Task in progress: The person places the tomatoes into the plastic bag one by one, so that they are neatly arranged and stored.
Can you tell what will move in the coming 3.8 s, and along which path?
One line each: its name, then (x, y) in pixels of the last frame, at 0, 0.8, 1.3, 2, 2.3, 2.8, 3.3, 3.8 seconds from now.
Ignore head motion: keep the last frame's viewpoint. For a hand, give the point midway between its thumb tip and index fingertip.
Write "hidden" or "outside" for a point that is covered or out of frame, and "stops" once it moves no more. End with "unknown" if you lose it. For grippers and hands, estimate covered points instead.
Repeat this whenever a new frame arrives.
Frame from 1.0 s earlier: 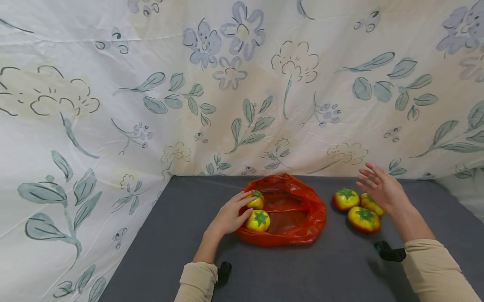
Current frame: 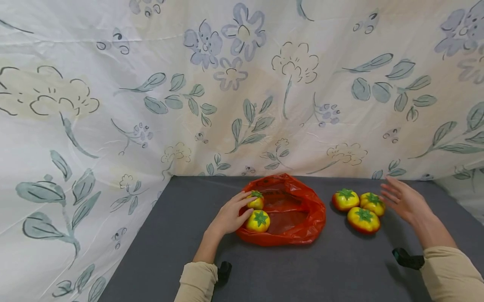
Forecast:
small yellow-red tomato: (372, 204) (372, 204) (372, 204) (372, 203) (372, 203) (373, 204) (380, 195) (376, 190)
right hand: (393, 177) (394, 188) (389, 194) (384, 197) (380, 198) (383, 198) (389, 190) (385, 184)

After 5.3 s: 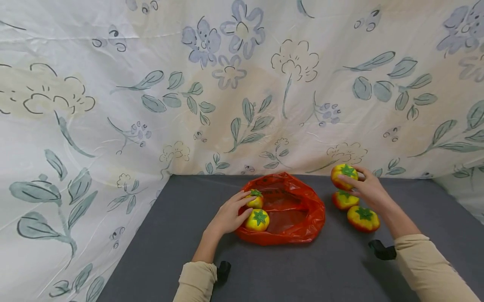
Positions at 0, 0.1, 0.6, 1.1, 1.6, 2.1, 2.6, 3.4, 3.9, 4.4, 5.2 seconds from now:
small yellow-red tomato: (345, 176) (342, 176) (328, 177) (318, 177) (309, 178) (294, 181) (284, 184) (276, 191) (274, 194) stops
right hand: (349, 170) (346, 170) (331, 170) (322, 171) (312, 172) (296, 176) (286, 178) (278, 186) stops

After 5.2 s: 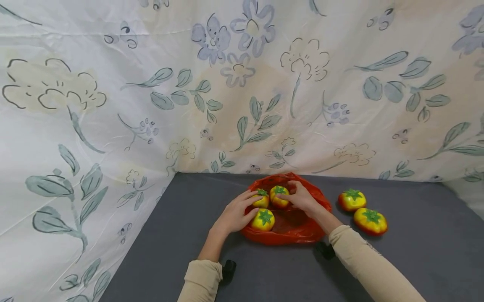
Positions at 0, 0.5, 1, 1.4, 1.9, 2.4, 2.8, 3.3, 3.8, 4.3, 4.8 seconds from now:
right hand: (285, 189) (293, 180) (308, 172) (327, 167) (348, 172) (367, 178) (378, 184) unknown

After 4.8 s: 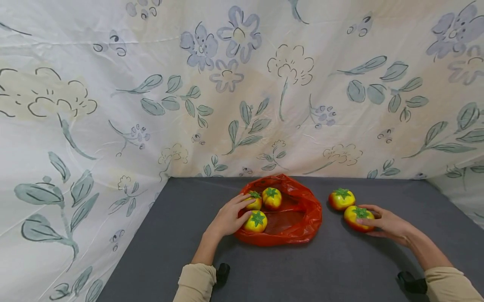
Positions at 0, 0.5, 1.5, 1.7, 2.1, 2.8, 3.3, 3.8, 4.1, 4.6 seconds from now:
large yellow-red tomato: (359, 219) (363, 215) (360, 199) (355, 196) (347, 194) (329, 192) (319, 191) (311, 190) (307, 191) (303, 193)
right hand: (362, 214) (367, 209) (365, 193) (360, 191) (351, 188) (333, 186) (324, 186) (315, 185) (312, 186) (307, 188)

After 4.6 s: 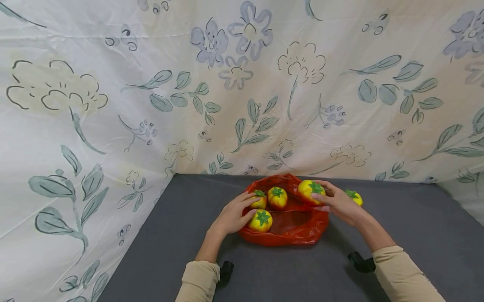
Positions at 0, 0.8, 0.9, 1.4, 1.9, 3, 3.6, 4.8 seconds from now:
large yellow-red tomato: (312, 193) (305, 198) (304, 199) (300, 203) (296, 208) (287, 218) (285, 223) (283, 224)
right hand: (315, 188) (308, 194) (307, 195) (302, 199) (297, 204) (288, 214) (285, 219) (289, 214)

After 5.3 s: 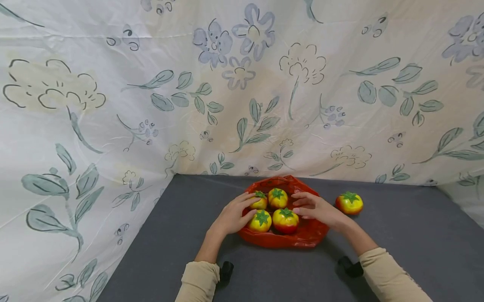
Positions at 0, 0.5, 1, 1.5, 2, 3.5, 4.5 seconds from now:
right hand: (296, 204) (301, 196) (312, 185) (325, 177) (331, 176) (347, 181) (366, 178)

